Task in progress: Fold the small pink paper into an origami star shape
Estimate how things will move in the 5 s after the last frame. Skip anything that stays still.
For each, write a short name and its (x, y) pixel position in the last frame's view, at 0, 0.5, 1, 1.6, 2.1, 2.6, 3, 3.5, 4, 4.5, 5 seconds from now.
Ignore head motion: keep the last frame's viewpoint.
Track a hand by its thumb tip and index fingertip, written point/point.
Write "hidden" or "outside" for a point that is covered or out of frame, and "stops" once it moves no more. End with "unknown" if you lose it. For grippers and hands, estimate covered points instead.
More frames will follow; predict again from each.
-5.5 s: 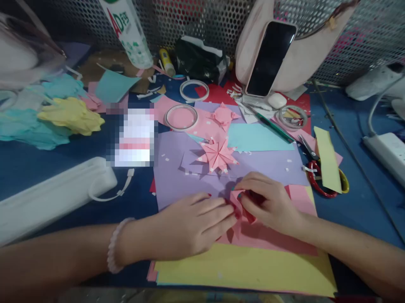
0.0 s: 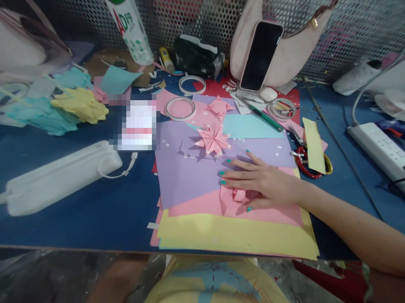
partly folded pink origami paper: (235, 192) (229, 190) (226, 181) (232, 187) (230, 189) (235, 191) (238, 190) stops
right hand: (239, 210)/(219, 184) (233, 213)/(215, 179) (229, 200)/(215, 169) (239, 191)/(230, 181) (239, 184)/(239, 190) (236, 180)/(238, 178) (234, 181)/(235, 179) (234, 180)/(235, 179) (238, 179)/(232, 178) (243, 178)/(233, 180) (243, 178)/(234, 183)

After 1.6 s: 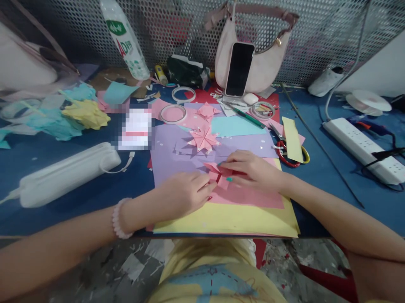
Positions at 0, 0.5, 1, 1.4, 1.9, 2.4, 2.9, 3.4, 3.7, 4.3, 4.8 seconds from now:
partly folded pink origami paper: (218, 176) (216, 178) (221, 180) (224, 179) (224, 178) (225, 176) (225, 178) (225, 178) (224, 179) (225, 181) (226, 184)
left hand: (209, 191)/(213, 186) (207, 191)/(216, 187) (208, 194)/(222, 190) (213, 203)/(225, 195) (218, 216)/(229, 206) (217, 217)/(229, 203) (215, 215)/(228, 200) (216, 215)/(230, 201) (215, 215)/(228, 199) (222, 224)/(230, 201) (221, 222)/(232, 200)
right hand: (223, 178)/(217, 172) (224, 174)/(224, 178) (222, 171)/(224, 169) (220, 172)/(221, 170) (221, 171)/(221, 170) (222, 168)/(218, 169) (228, 168)/(219, 170) (228, 169)/(221, 175) (230, 172)/(219, 171) (232, 166)/(231, 173) (229, 167)/(231, 175)

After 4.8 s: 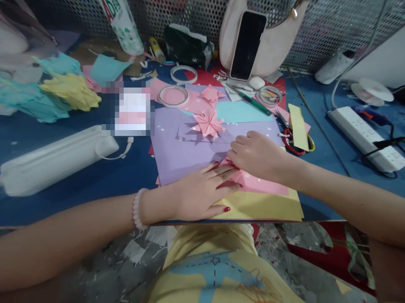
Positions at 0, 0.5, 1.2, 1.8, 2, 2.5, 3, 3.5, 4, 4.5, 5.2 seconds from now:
left hand: (229, 208)/(239, 187) (228, 208)/(236, 187) (231, 207)/(239, 188) (235, 171)/(234, 177) (237, 174)/(233, 183) (237, 166)/(231, 175) (227, 173)/(232, 177) (218, 175)/(223, 186) (220, 174)/(229, 174) (218, 169)/(227, 166) (216, 169)/(227, 166)
right hand: (236, 154)/(237, 163) (238, 178)/(228, 157) (234, 155)/(234, 162) (238, 162)/(229, 169) (237, 162)/(230, 173) (238, 157)/(230, 154) (232, 166)/(230, 167) (230, 170)/(229, 174) (236, 163)/(232, 170) (235, 157)/(226, 163) (232, 161)/(226, 169)

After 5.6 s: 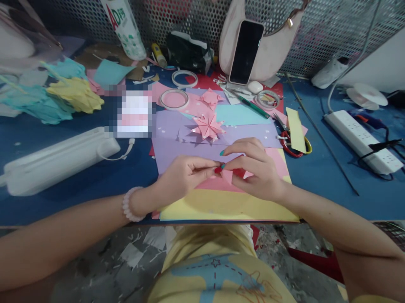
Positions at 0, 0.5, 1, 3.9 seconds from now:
left hand: (216, 171)/(224, 172) (215, 167)/(222, 170) (223, 167)/(225, 169) unknown
right hand: (228, 164)/(225, 172) (235, 157)/(228, 160) stops

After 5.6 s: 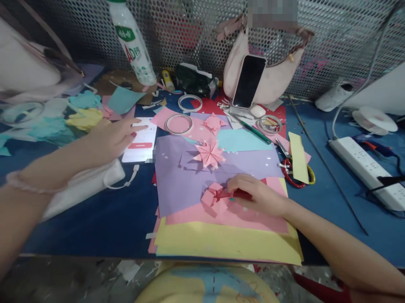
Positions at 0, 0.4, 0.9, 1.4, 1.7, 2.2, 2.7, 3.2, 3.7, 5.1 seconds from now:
partly folded pink origami paper: (215, 198) (216, 197) (218, 192) (218, 196) (218, 202) (216, 202) (211, 202) (211, 204) (213, 198) (209, 209)
left hand: (139, 129)/(146, 126) (135, 130)/(140, 127) (199, 212)/(207, 208) (205, 208)/(219, 205) (205, 206)/(218, 197) (203, 205)/(219, 199) (203, 199)/(215, 185) (202, 201)/(211, 178) (204, 199)/(210, 194) (200, 199)/(196, 205)
right hand: (231, 195)/(229, 199) (230, 196)/(227, 199) (227, 197)/(228, 201) (228, 192)/(227, 201) (227, 193)/(219, 194) (224, 194)/(218, 193) (224, 194)/(219, 198) (223, 198)/(220, 198) (227, 195)/(218, 191) (213, 201)/(203, 206)

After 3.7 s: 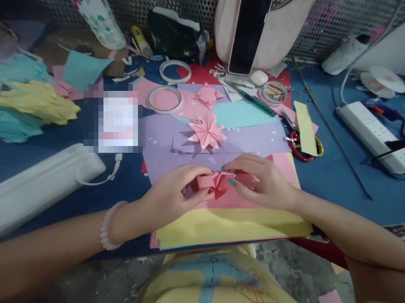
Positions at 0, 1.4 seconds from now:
partly folded pink origami paper: (217, 183) (214, 195)
left hand: (206, 185)/(212, 178) (202, 185)/(198, 193)
right hand: (233, 177)/(223, 174) (219, 186)/(206, 193)

